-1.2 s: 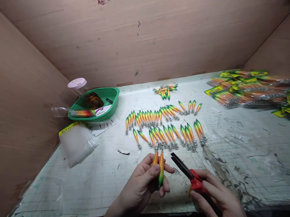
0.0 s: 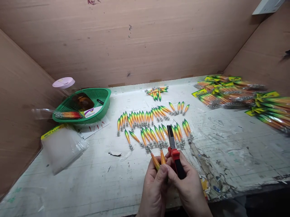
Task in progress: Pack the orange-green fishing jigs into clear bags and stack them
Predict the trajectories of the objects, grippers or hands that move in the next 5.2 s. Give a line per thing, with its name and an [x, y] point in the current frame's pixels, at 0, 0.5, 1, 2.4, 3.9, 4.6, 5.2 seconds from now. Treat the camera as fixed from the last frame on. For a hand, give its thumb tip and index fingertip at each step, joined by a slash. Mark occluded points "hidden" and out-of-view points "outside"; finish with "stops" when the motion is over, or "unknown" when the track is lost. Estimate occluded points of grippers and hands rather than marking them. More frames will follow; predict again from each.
red-handled pliers: [175, 154] [182, 175] [185, 175] [185, 173] [180, 172] [176, 170] [178, 172]
pair of orange-green fishing jigs: [159, 162] [148, 161] [148, 164] [146, 165] [140, 160] [142, 163] [139, 167]
left hand: [164, 163]/[164, 158] [151, 159]/[157, 157] [150, 163]/[156, 165] [149, 166]/[154, 162] [140, 156]/[141, 163] [142, 160]/[146, 174] [140, 164]/[141, 173]
right hand: [164, 163]/[164, 166] [179, 184]/[180, 190] [185, 186]/[183, 187] [186, 185]/[185, 185] [182, 182]/[183, 184] [175, 182]/[173, 180] [179, 181]/[179, 186]

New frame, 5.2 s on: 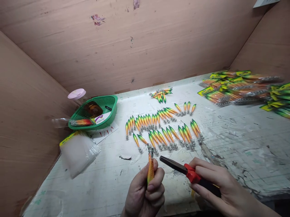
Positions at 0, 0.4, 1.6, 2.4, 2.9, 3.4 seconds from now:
red-handled pliers: [190, 174] [189, 177] [196, 184] [204, 195] stops
pair of orange-green fishing jigs: [151, 169] [150, 173] [153, 181] [155, 184] [157, 186] [156, 189]
left hand: [152, 165]/[154, 174] [154, 165]/[158, 176] [157, 171]/[157, 186] unknown
right hand: [192, 183]/[193, 188] [193, 187]/[192, 191] [201, 194]/[204, 201] [208, 213]/[206, 212] [209, 206]/[212, 215] [208, 207]/[203, 207]

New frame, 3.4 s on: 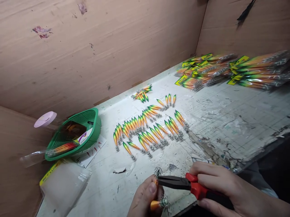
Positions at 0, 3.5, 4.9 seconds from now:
red-handled pliers: [193, 186] hidden [185, 155]
pair of orange-green fishing jigs: [156, 193] [186, 115] [186, 115]
pair of orange-green fishing jigs: hidden [122, 95] [148, 146]
left hand: [155, 182]/[155, 199] [124, 96]/[121, 96] [151, 151]/[151, 150]

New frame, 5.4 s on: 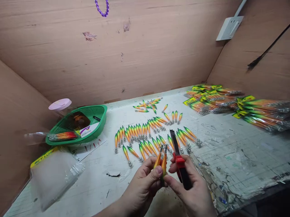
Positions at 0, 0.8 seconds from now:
left hand: [162, 166]/[163, 163] [153, 159]/[161, 163]
right hand: [167, 174]/[170, 173] [167, 175]/[164, 170]

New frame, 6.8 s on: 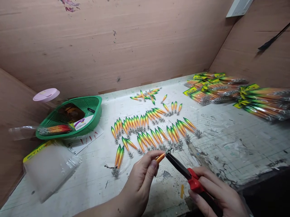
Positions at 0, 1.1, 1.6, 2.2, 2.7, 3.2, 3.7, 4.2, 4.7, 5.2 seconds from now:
left hand: [155, 162]/[164, 157] [156, 162]/[165, 154] [155, 163]/[164, 159] [155, 156]/[162, 163] [158, 162]/[163, 165] [157, 158]/[155, 171] [159, 160]/[157, 173] [156, 154]/[154, 171] [156, 155]/[152, 173] [155, 156]/[152, 173]

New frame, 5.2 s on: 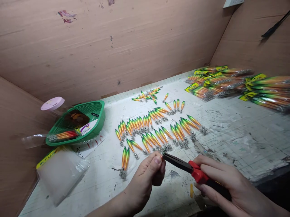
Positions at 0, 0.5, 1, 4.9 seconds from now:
orange-green fishing jig: [160, 159] [160, 160] [160, 154] [129, 150]
left hand: [160, 156]/[159, 173] [161, 156]/[155, 173] [161, 153]/[160, 163] [166, 142]/[164, 146]
right hand: [199, 183]/[194, 182] [198, 184]/[201, 195] [198, 187]/[199, 194] unknown

